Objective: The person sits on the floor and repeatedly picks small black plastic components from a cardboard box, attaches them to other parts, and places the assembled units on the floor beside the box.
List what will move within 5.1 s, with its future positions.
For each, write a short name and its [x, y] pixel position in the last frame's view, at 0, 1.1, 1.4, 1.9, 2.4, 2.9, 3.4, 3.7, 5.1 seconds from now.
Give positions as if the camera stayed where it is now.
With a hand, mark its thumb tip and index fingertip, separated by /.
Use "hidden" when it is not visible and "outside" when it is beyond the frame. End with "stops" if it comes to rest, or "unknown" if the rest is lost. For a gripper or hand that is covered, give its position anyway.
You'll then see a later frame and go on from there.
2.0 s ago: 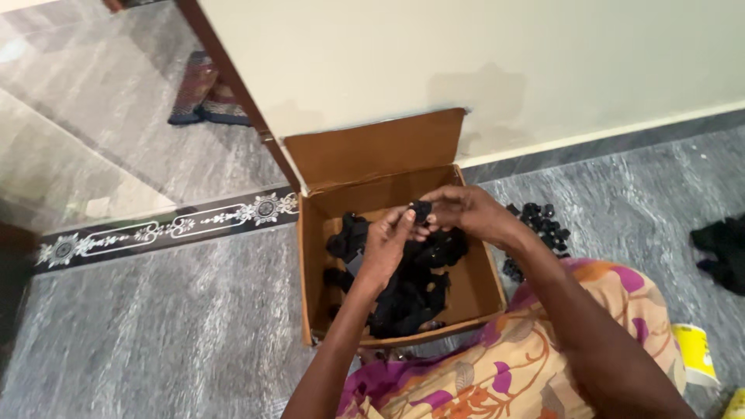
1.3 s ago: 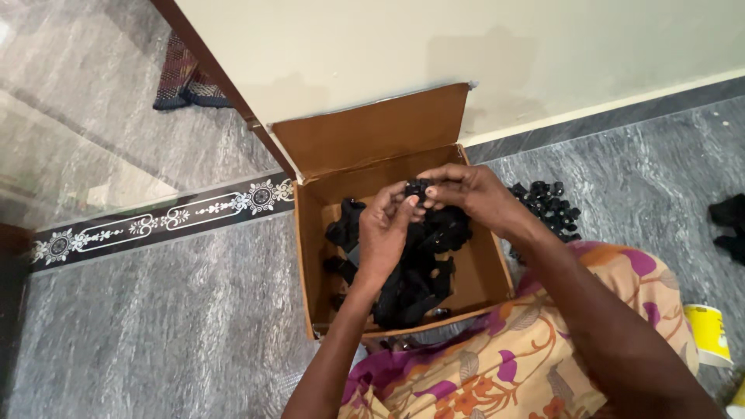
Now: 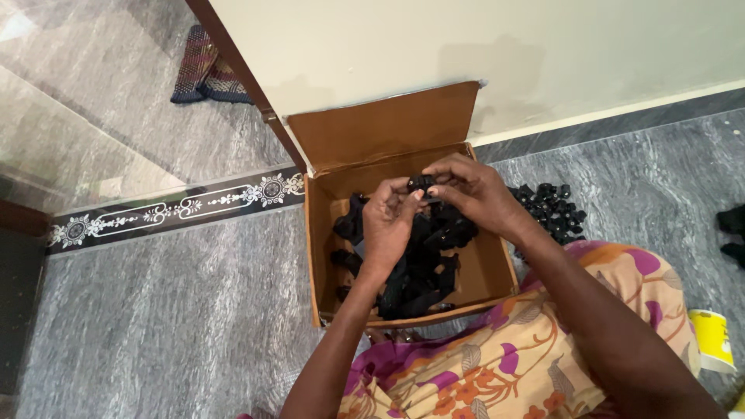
small black plastic clip: [420, 184] [429, 181] [429, 181] [428, 178] [424, 181] [425, 177] [427, 176] [427, 173] [446, 162]
left hand: [418, 193]/[417, 185] [428, 194]/[428, 183] [431, 191]/[424, 174] [425, 185]/[421, 172] [409, 175]/[416, 166] [424, 188]/[415, 169] [417, 181]/[420, 169] [412, 177]/[417, 167] [407, 179]/[408, 159]
right hand: [434, 192]/[428, 175] [441, 179]/[429, 172] [440, 178]/[430, 170] [438, 188]/[429, 165] [438, 187]/[431, 157] [438, 183]/[432, 158] [438, 183]/[431, 158] [438, 180]/[433, 154] [450, 168]/[439, 142]

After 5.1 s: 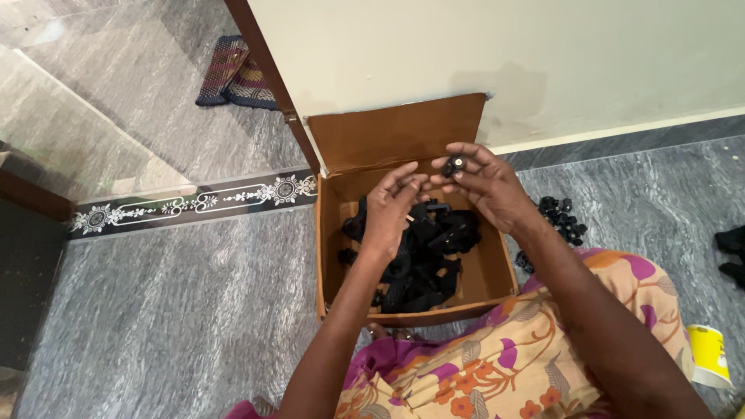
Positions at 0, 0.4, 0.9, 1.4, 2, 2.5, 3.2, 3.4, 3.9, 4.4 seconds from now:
small black plastic clip: [453, 166] [452, 184] [452, 189] [456, 179] [454, 179] [438, 179] [430, 186] stops
small black clip with metal nut: hidden [416, 192] [419, 195] [426, 183] [426, 181] [405, 193] [405, 193] [404, 194] [401, 198] [403, 200]
left hand: [415, 181]/[417, 163] [411, 186]/[412, 162] [425, 204]/[423, 155] [426, 194]/[425, 176] [423, 189]/[425, 176] [401, 181]/[406, 177] [426, 190]/[427, 183] [427, 192]/[429, 186] stops
right hand: [457, 173]/[447, 148] [438, 195]/[433, 177] [434, 201]/[429, 188] [440, 188]/[435, 175] [440, 186]/[436, 173] [444, 190]/[435, 172] [438, 195]/[430, 178] [442, 187]/[434, 180] [437, 199]/[432, 187] [439, 189]/[437, 187]

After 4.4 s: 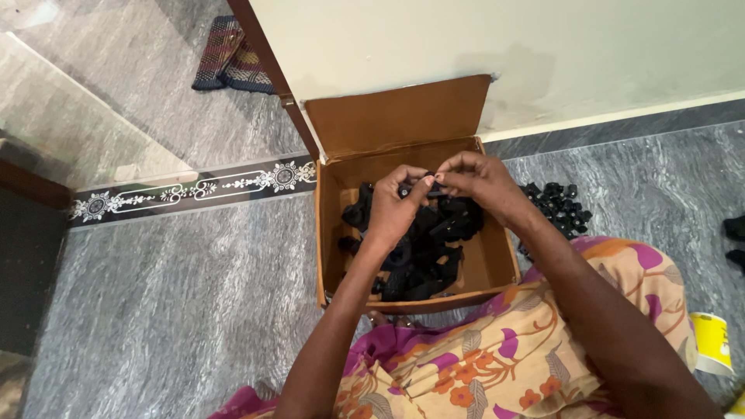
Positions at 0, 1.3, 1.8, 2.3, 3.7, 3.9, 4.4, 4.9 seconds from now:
small black plastic clip: [432, 179] [430, 188] [420, 190] [427, 175] [429, 181] [428, 178] [530, 157] hidden
left hand: [432, 179]/[431, 178] [396, 171]/[407, 169] [408, 170]/[417, 158] [415, 167]/[422, 155] [418, 172]/[419, 174] [417, 171]/[419, 170] [420, 160]/[423, 159] [470, 164]/[474, 162]
right hand: [442, 177]/[439, 174] [440, 180]/[442, 190] [434, 200]/[423, 183] [439, 180]/[433, 168] [440, 174]/[435, 173] [435, 177]/[430, 174] [525, 164]/[533, 163] [520, 221]/[523, 221]

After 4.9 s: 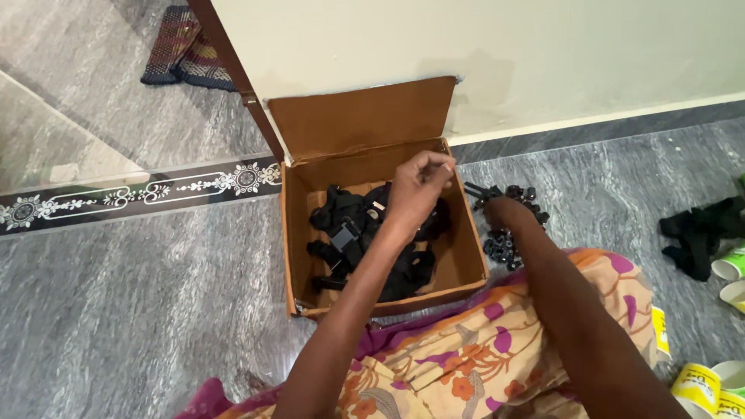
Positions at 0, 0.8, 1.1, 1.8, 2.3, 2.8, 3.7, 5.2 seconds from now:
small black plastic clip: hidden hidden [480, 170] [443, 166] [443, 169] [444, 171] [449, 166] [441, 174]
left hand: [449, 167]/[452, 165] [429, 157]/[433, 156] [423, 163]/[426, 159] [440, 183]/[434, 165] [443, 181]/[437, 164] [440, 186]/[447, 164] [446, 185]/[442, 169] [431, 170]/[430, 166]
right hand: [490, 223]/[493, 222] [473, 231]/[475, 229] [480, 168]/[478, 167] [457, 174]/[453, 152] [453, 179]/[451, 159] [451, 182]/[447, 164] [459, 173]/[453, 149] [447, 185]/[444, 162]

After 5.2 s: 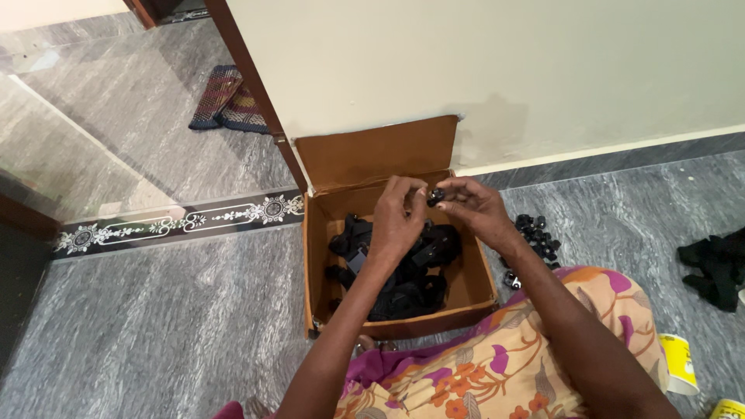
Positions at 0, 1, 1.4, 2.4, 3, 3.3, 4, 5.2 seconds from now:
small black plastic clip: [435, 197] [436, 195] [436, 190] [439, 190] [500, 190] hidden hidden hidden
left hand: [425, 193]/[424, 189] [434, 191]/[430, 192] [434, 200]/[430, 184] [433, 201]/[430, 197] [433, 198]/[433, 198] [428, 198]/[427, 198] [439, 239]/[435, 238] [445, 241]/[439, 238]
right hand: [443, 208]/[440, 187] [442, 207]/[438, 184] [442, 205]/[440, 180] [443, 202]/[439, 179] [493, 190]/[497, 186] [489, 226]/[488, 218] [487, 232]/[482, 228] [476, 228]/[476, 223]

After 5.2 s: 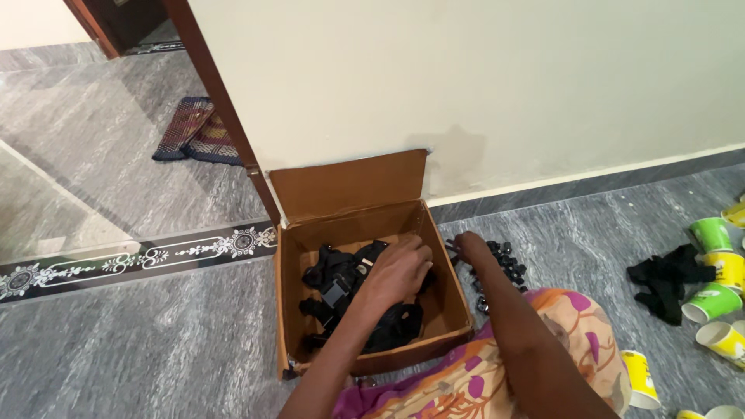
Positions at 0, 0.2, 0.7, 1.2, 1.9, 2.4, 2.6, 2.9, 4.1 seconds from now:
flat black plastic piece: [453, 248] hidden hidden hidden [452, 239] [454, 221] [463, 223] [423, 207] [362, 222]
left hand: [430, 265]/[424, 263] [440, 271]/[434, 269] [440, 280]/[435, 278] [460, 256]/[459, 252] [459, 254]/[451, 240] [459, 226]/[454, 218] [460, 223]/[459, 215] [414, 220]/[409, 194] [349, 212]/[360, 207]
right hand: [453, 250]/[452, 245] [451, 259]/[442, 245] [445, 258]/[440, 248] [466, 232]/[460, 225] [451, 239]/[452, 233] [458, 219]/[456, 225] [464, 210]/[463, 211] [436, 193]/[428, 193] [379, 213]/[370, 207]

